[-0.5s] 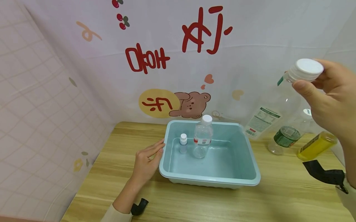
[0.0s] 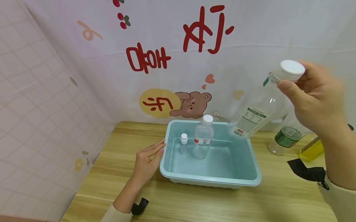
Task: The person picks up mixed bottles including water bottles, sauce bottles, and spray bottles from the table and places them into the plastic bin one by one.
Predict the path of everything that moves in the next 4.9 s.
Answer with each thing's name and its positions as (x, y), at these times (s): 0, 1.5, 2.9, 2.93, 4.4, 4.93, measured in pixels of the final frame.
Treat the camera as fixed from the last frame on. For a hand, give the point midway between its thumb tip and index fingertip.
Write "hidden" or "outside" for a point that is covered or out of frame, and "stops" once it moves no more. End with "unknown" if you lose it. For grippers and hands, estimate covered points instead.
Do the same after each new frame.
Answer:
large clear bottle with white cap: (261, 105) (230, 134) (227, 140) stops
right hand: (281, 73) (237, 114) (230, 121) (230, 121) (252, 117) (268, 122)

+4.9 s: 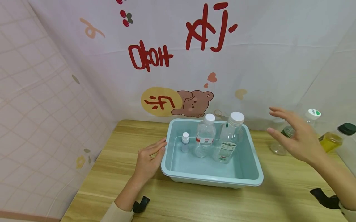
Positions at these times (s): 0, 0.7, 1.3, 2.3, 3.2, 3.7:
green-label water bottle: (293, 131) (293, 131) (293, 131) (296, 133) (296, 133) (301, 135)
right hand: (271, 122) (296, 116) (311, 111) (317, 117) (319, 118) (324, 120)

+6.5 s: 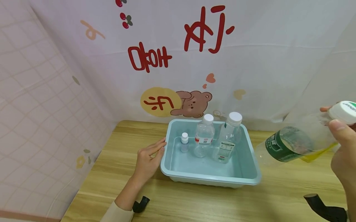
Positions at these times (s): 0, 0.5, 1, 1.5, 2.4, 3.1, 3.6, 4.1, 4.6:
green-label water bottle: (298, 139) (270, 141) (245, 142) (228, 142) (200, 146) (193, 151) stops
right hand: (327, 112) (301, 116) (269, 119) (245, 121) (207, 130) (192, 140) (191, 140) (192, 138) (196, 134)

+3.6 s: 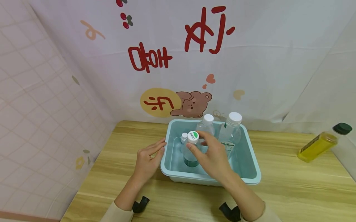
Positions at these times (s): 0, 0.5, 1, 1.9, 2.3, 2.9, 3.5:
right hand: (191, 141) (192, 139) (196, 135) (220, 131) (237, 128) (268, 127) (295, 130)

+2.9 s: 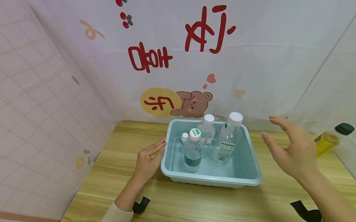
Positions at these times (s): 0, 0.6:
right hand: (269, 127) (296, 130)

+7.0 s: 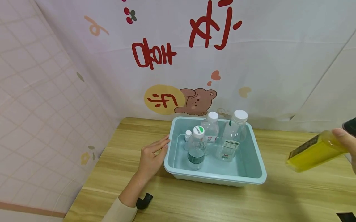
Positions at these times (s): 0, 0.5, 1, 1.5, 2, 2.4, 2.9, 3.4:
yellow oil bottle with dark cap: hidden (306, 145) (281, 145) (259, 147) (245, 153) (236, 154) (232, 156) (229, 159)

